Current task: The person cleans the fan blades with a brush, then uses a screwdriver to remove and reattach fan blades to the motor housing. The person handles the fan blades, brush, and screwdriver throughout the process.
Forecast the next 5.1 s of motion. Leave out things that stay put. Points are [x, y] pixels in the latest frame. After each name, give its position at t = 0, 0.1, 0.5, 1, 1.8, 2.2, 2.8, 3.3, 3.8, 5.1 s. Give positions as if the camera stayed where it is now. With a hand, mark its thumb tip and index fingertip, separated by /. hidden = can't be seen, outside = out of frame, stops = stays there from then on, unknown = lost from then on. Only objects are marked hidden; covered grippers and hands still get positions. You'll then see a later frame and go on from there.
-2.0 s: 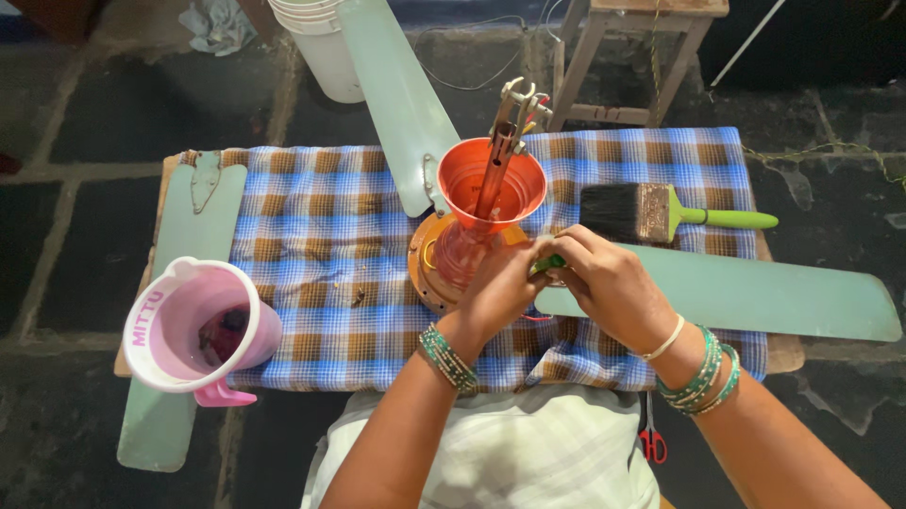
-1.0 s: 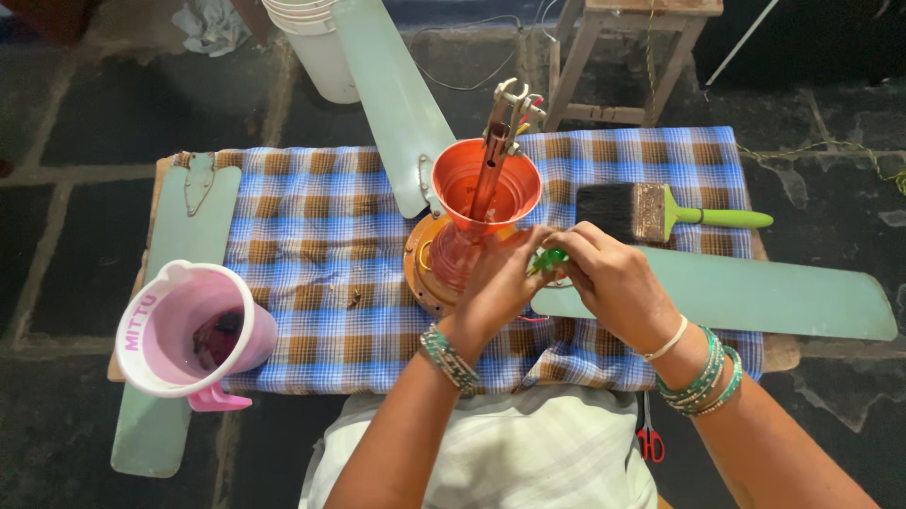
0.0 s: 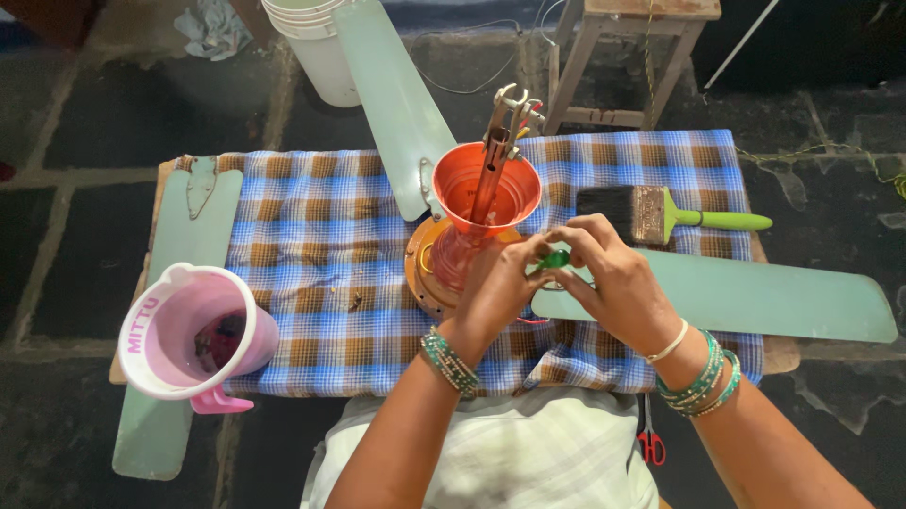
green-handled screwdriver: [553, 260] [553, 262] [552, 258] [546, 264] [524, 266] [467, 287] [206, 415] [239, 404] [473, 359] [570, 237]
left hand: [561, 272]/[560, 236] [561, 269]/[554, 247] [553, 268]/[540, 246] [547, 269]/[548, 249] [529, 276]/[524, 261] [475, 295]/[476, 289] [212, 415]/[205, 397] [245, 406]/[243, 389] [490, 376]/[467, 359] [533, 285]/[544, 245]
right hand: [560, 271]/[555, 241] [557, 267]/[553, 245] [558, 262]/[550, 240] [562, 270]/[546, 243] [549, 269]/[539, 251] [531, 289]/[529, 282] [377, 333]/[373, 326] [374, 343]/[356, 328] [490, 382]/[484, 362] [554, 254]/[555, 242]

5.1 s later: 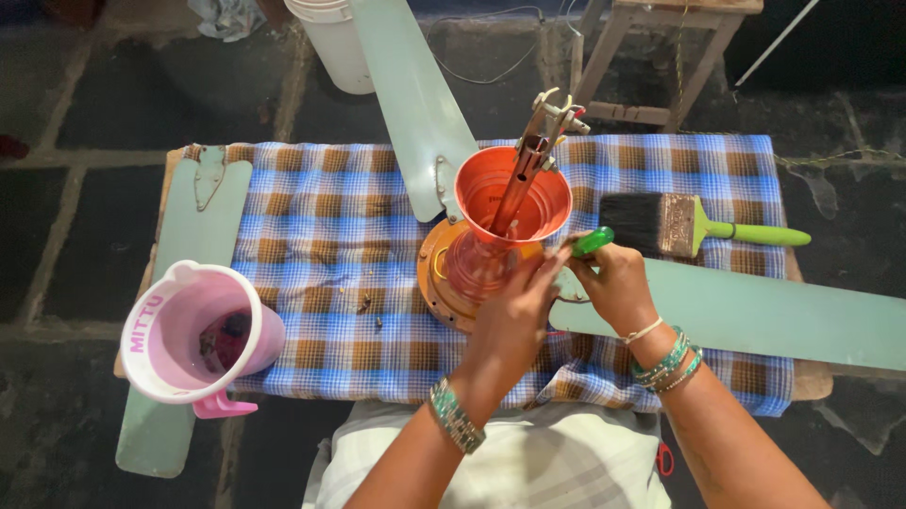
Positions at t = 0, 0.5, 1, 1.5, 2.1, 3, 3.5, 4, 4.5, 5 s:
left hand: [549, 295]/[563, 254] [572, 262]/[576, 247] [566, 251]/[566, 239] [580, 248]/[566, 236] [575, 251]/[564, 236] [570, 248]/[578, 227] [575, 239]/[581, 219] [574, 260]/[586, 236] [578, 266]/[592, 237] [573, 255]/[580, 231]
right hand: [570, 260]/[572, 247] [572, 262]/[577, 246] [569, 263]/[570, 238] [566, 258]/[573, 233] [565, 262]/[571, 234] [572, 255]/[577, 228] [576, 254]/[595, 203] [576, 263]/[583, 228] [574, 265]/[581, 219] [571, 260]/[582, 212]

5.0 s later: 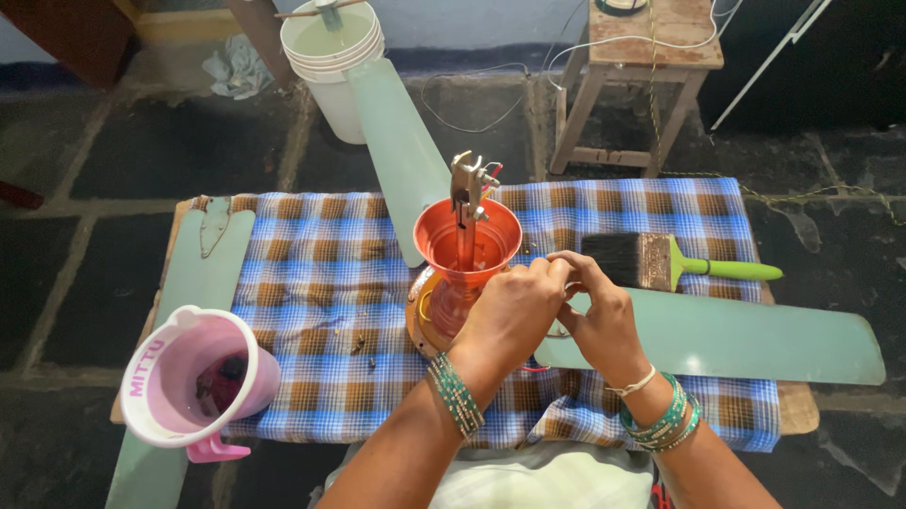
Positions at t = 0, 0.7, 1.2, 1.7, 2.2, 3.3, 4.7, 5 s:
green-handled screwdriver: hidden hidden hidden hidden hidden [452, 421] outside [309, 496]
left hand: [549, 296]/[554, 272] [552, 294]/[546, 272] [550, 300]/[553, 275] [550, 294]/[549, 271] [546, 301]/[554, 275] [447, 364]/[455, 374] [304, 456]/[322, 463] [287, 440]/[307, 449]
right hand: [548, 300]/[555, 255] [550, 303]/[554, 254] [549, 308]/[549, 259] [548, 304]/[554, 256] [555, 316]/[549, 258] [531, 309]/[535, 301] [365, 386]/[357, 374] [342, 462]/[336, 449]

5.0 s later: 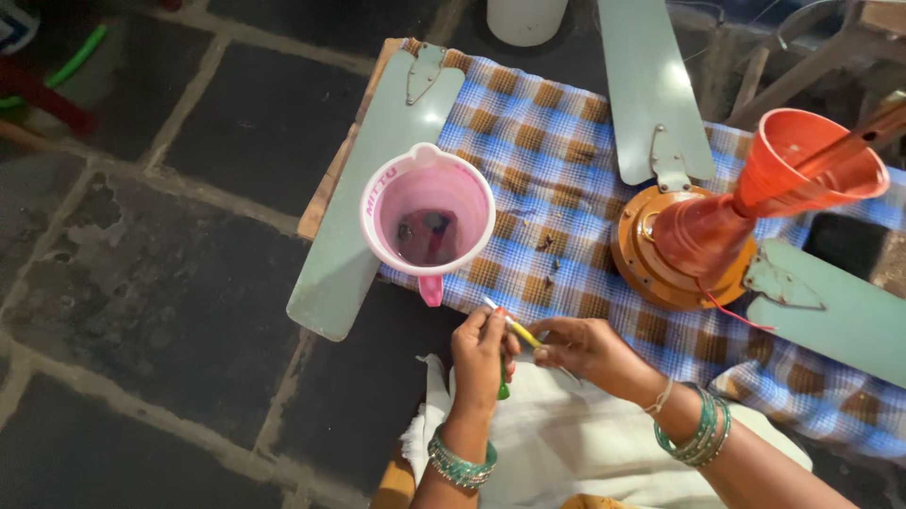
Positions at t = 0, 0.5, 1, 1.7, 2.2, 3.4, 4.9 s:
green-handled screwdriver: [505, 365] [512, 353] [592, 414] [642, 437] [628, 425] [677, 408] [488, 454]
pale green fan blade: [838, 311] [838, 311] [838, 311] [838, 311] [838, 311] [838, 311] [853, 164]
left hand: [500, 309]/[514, 324] [468, 297]/[485, 305] [519, 321]/[536, 329] [574, 344]/[582, 342] [586, 347]/[598, 338] [679, 337]/[684, 372] [510, 435]/[514, 380]
right hand: [545, 347]/[530, 334] [625, 414]/[630, 395] [661, 503]/[679, 501] [668, 488]/[672, 467] [677, 485]/[658, 443] [700, 424]/[672, 421] [754, 404]/[734, 351]

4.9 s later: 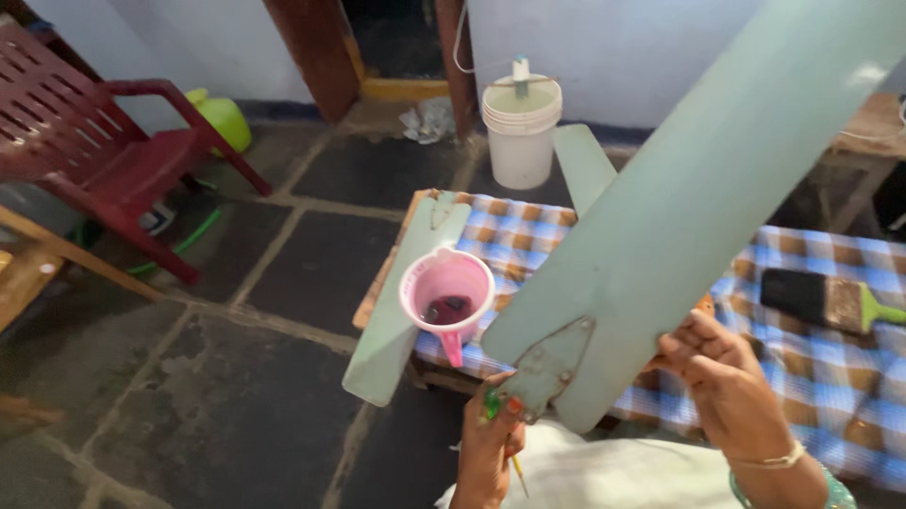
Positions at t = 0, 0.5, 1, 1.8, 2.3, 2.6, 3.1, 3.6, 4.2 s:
green-handled screwdriver: [501, 427] [406, 427] [388, 411] [376, 491] [312, 420] [329, 389] [333, 394] [346, 382] [362, 367]
pale green fan blade: [701, 198] [646, 326] [617, 385] [385, 312] [348, 291] [376, 278] [384, 272] [401, 284] [399, 286]
pink plastic mug: [447, 294] [447, 294] [447, 294] [447, 294] [447, 294] [447, 294] [447, 294] [456, 275] [459, 285]
left hand: [512, 399]/[516, 375] [392, 380]/[402, 382] [366, 365]/[390, 366] [387, 414]/[400, 391] [332, 363]/[342, 350] [354, 344]/[361, 332] [364, 348]/[373, 341] [392, 363]/[375, 342] [377, 361]/[357, 341]
right hand: [671, 345]/[652, 316] [641, 384]/[629, 370] [680, 338]/[670, 334] [424, 306]/[419, 306] [478, 288]/[474, 264] [514, 279]/[512, 266] [512, 284]/[520, 274] [499, 283]/[502, 272] [528, 301]/[533, 291]

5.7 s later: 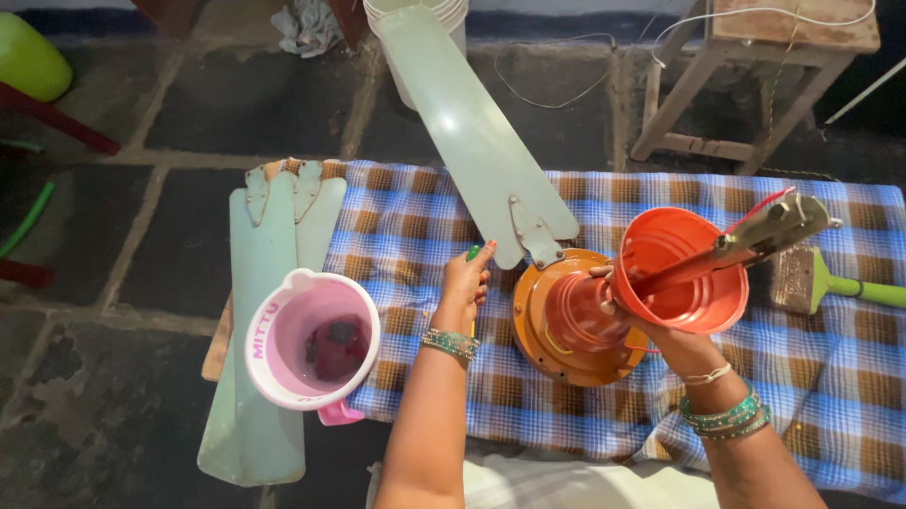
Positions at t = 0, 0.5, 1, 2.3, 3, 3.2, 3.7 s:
green-handled screwdriver: [473, 283] [459, 309] [467, 300] [473, 352] [495, 387] [488, 409] [532, 438]
orange ceiling fan motor with downrod and blade: [595, 308] [596, 301] [604, 307] [618, 322] [642, 324] stops
left hand: [492, 243]/[489, 258] [479, 301]/[475, 310] [487, 294]/[480, 302] [494, 326]/[491, 332] [516, 348]/[522, 355] [475, 338]/[514, 357] [497, 375]/[538, 403]
right hand: [602, 310]/[607, 276] [614, 296]/[609, 284] [633, 313]/[627, 289] [624, 278]/[629, 273] [644, 316]/[647, 303] [714, 350]/[731, 331] [540, 482]/[536, 473]

